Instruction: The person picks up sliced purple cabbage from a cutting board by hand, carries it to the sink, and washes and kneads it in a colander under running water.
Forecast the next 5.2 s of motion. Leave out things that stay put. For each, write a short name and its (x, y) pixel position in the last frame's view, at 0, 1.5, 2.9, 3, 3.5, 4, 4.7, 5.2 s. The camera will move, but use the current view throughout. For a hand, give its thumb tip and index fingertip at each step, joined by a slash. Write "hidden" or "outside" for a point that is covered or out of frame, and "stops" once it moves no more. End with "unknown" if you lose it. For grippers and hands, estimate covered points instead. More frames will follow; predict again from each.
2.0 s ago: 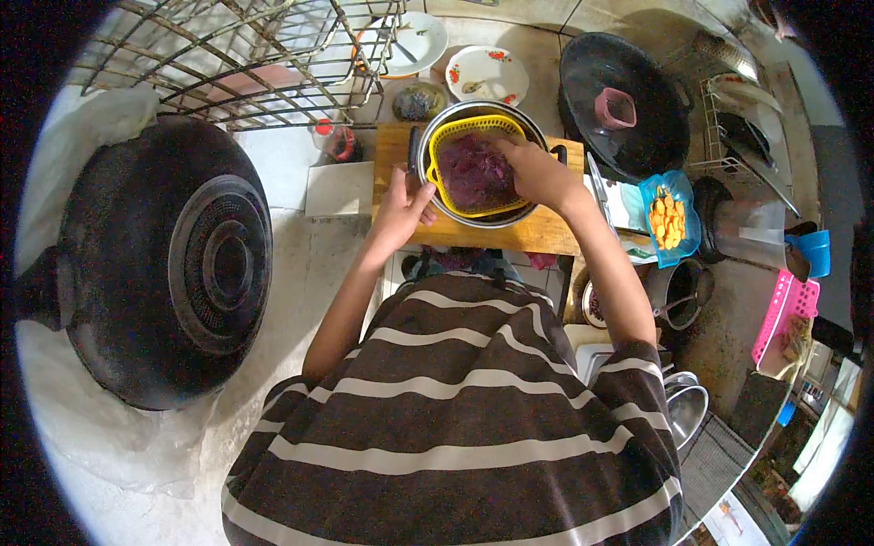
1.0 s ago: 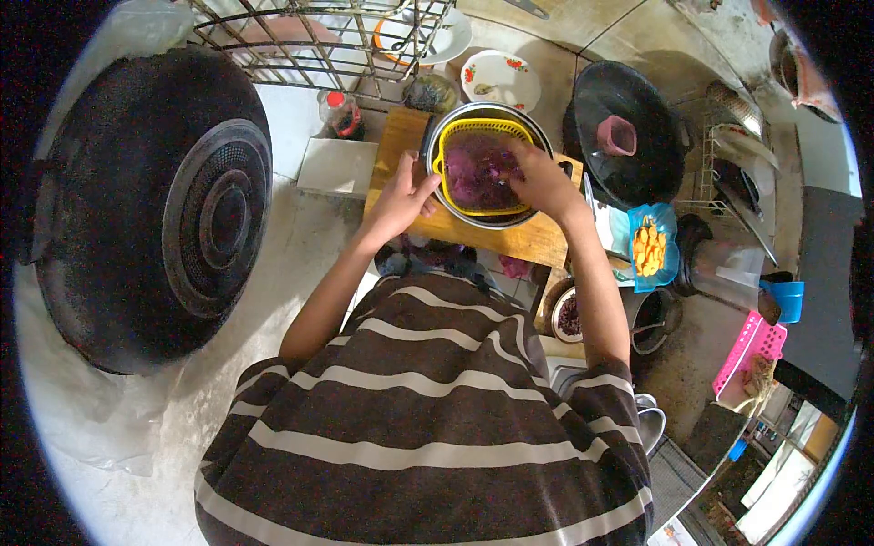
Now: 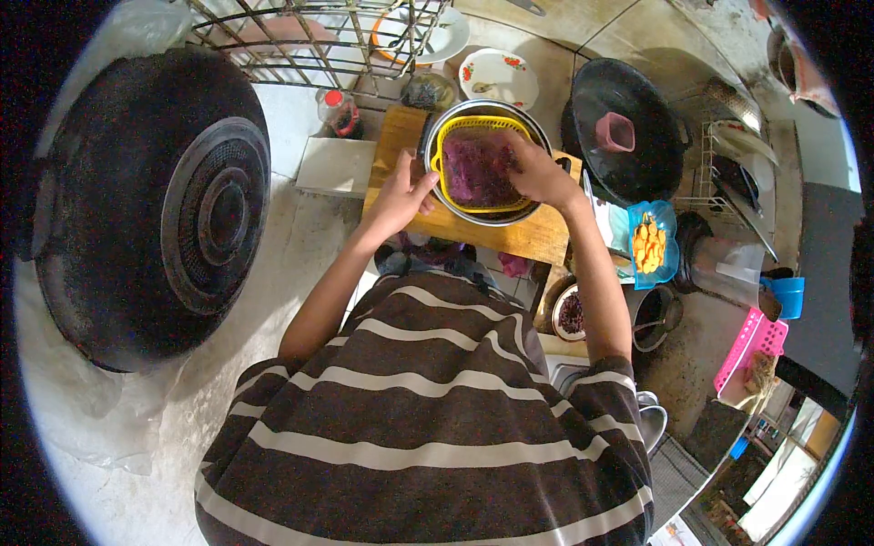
right hand: (508, 169)/(498, 135) (490, 183)/(490, 159) (504, 144)/(505, 137) (504, 143)/(505, 136) (511, 158)/(497, 146) (499, 163)/(492, 148) (507, 179)/(494, 164) (487, 198)/(482, 155)

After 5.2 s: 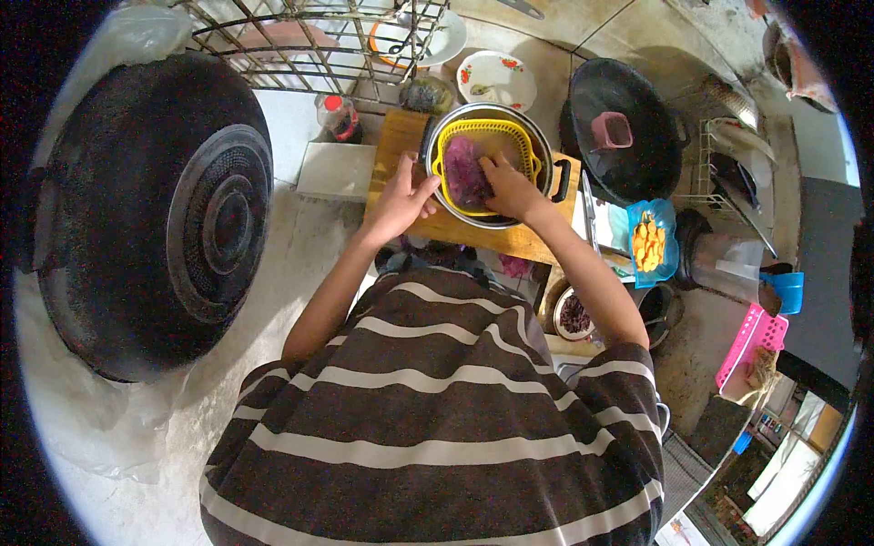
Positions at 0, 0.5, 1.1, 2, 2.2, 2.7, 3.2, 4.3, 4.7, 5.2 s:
sliced purple cabbage: (466, 172) (467, 171) (465, 173) (462, 172) (467, 167) (481, 162) (476, 165) (478, 156) (484, 158) (491, 155)
left hand: (437, 178)/(421, 163) (437, 179)/(423, 164) (438, 179)/(422, 161) (437, 178)/(425, 162) (437, 178)/(423, 162) (438, 179)/(421, 161) (420, 171)/(398, 151) (479, 130)/(516, 126) (469, 134)/(489, 129) (476, 131)/(498, 125)
right hand: (488, 200)/(482, 158) (484, 198)/(486, 156) (479, 209)/(476, 184) (472, 205)/(472, 182) (476, 192)/(477, 167) (475, 164)/(476, 163) (486, 162)/(487, 139) (486, 167)/(481, 141) (490, 169)/(489, 141) (515, 135)/(505, 122)

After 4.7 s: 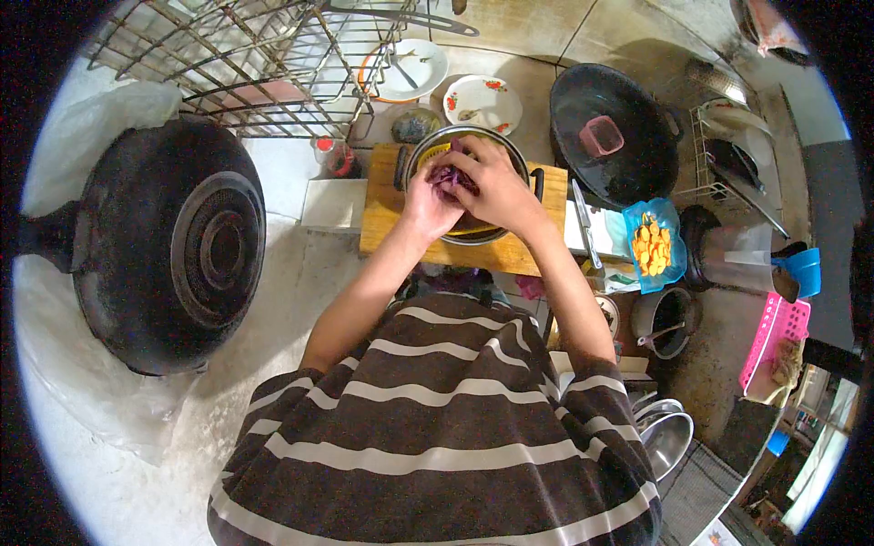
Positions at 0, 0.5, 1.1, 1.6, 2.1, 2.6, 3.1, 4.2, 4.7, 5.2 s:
sliced purple cabbage: (449, 177) (455, 174) (453, 176) (451, 186) (447, 181) (447, 175) (447, 172) (466, 188) (439, 172) (429, 166)
left hand: (436, 157)/(453, 150) (443, 153)/(462, 145) (441, 151)/(460, 145) (445, 155)/(467, 149) (438, 155)/(461, 149) (432, 148)/(455, 139) (430, 145)/(454, 134) (457, 158)/(481, 153) (425, 141)/(445, 133) (411, 140)/(429, 130)
right hand: (452, 187)/(446, 160) (468, 151)/(459, 140) (477, 144)/(464, 143) (452, 143)/(454, 131) (433, 161)/(455, 126) (513, 127)/(480, 126) (491, 162)/(467, 164) (505, 164)/(475, 172) (493, 192)/(492, 187) (469, 184)/(460, 180)

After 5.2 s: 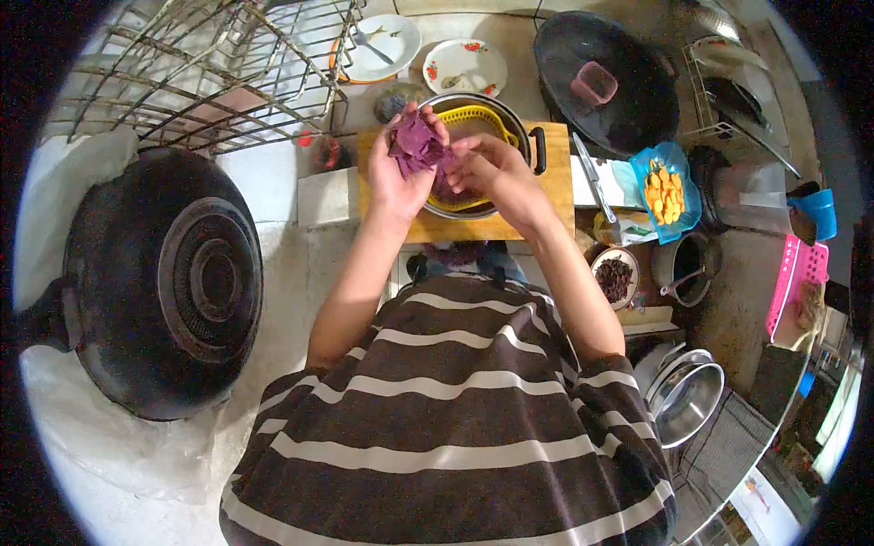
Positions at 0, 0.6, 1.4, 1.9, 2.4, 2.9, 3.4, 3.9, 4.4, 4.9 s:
sliced purple cabbage: (418, 143) (436, 144) (454, 161) (467, 169) (449, 171) (444, 168) (449, 167) (450, 170) (446, 172) (454, 171)
left hand: (393, 120)/(410, 106) (420, 118)/(436, 115) (467, 130)/(469, 135) (464, 163)/(457, 144) (421, 166)/(415, 159) stops
right hand: (464, 156)/(454, 153) (456, 164)/(456, 157) (501, 125)/(495, 121) (475, 168)/(472, 136) (457, 167)/(440, 140) (463, 172)/(447, 138) (463, 170)/(446, 131) (473, 174)/(461, 146) (457, 170)/(438, 139) (455, 148)/(448, 134)

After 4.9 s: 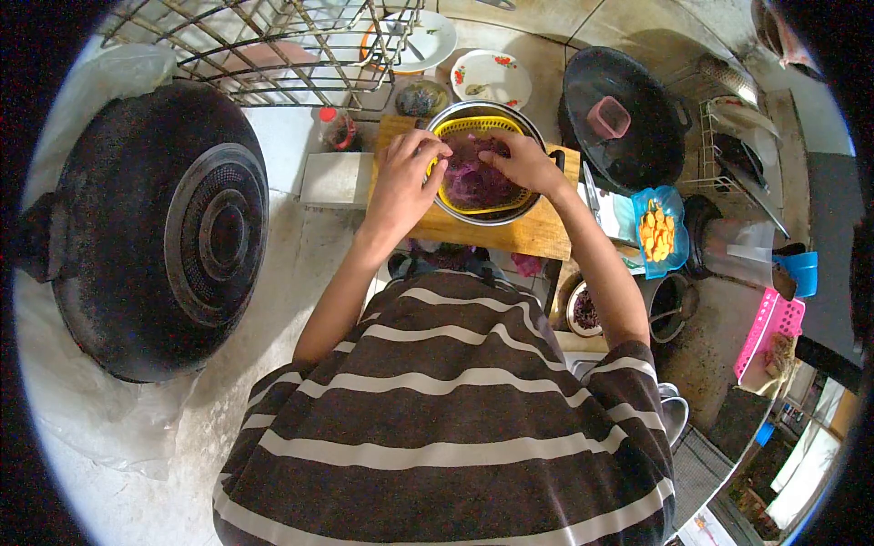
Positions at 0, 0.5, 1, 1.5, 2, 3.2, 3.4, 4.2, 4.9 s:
sliced purple cabbage: (475, 176) (478, 171) (471, 173) (459, 176) (464, 173) (455, 189) (458, 194) (474, 159) (482, 157)
left hand: (444, 164)/(445, 156) (445, 165)/(446, 156) (444, 157)/(445, 143) (444, 161)/(444, 149) (446, 163)/(445, 152) (446, 164)/(445, 152) (446, 164)/(445, 152) (445, 160)/(445, 150) (400, 235)/(408, 233)
right hand: (482, 154)/(476, 139) (484, 145)/(481, 137) (479, 156)/(479, 140) (475, 184)/(466, 152) (480, 168)/(462, 137) (440, 167)/(452, 145) (439, 159)/(452, 145) (468, 133)/(463, 140) (480, 126)/(466, 136)

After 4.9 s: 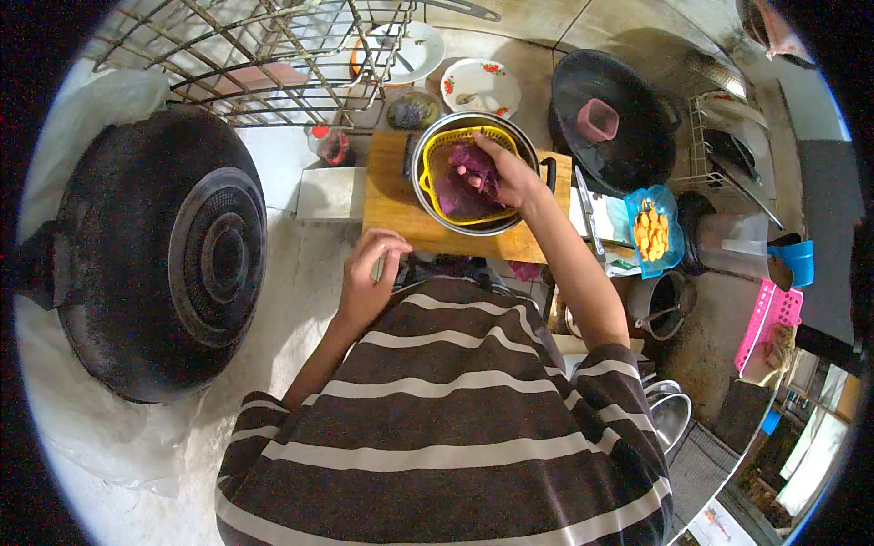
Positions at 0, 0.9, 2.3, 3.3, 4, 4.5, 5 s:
sliced purple cabbage: (474, 168) (486, 164) (459, 138) (521, 62) (482, 137) (469, 137) (473, 123)
left hand: (397, 249)/(404, 248) (448, 219)/(453, 217) (358, 287)/(370, 293) (380, 306)/(374, 280) (411, 323)/(407, 306) (414, 316)/(413, 301) (411, 313)/(410, 300)
right hand: (471, 137)/(457, 147) (489, 138)/(474, 142) (450, 142)/(453, 134) (484, 92)/(486, 96) (469, 136)/(469, 121) (464, 140)/(459, 132) (463, 130)/(463, 115)

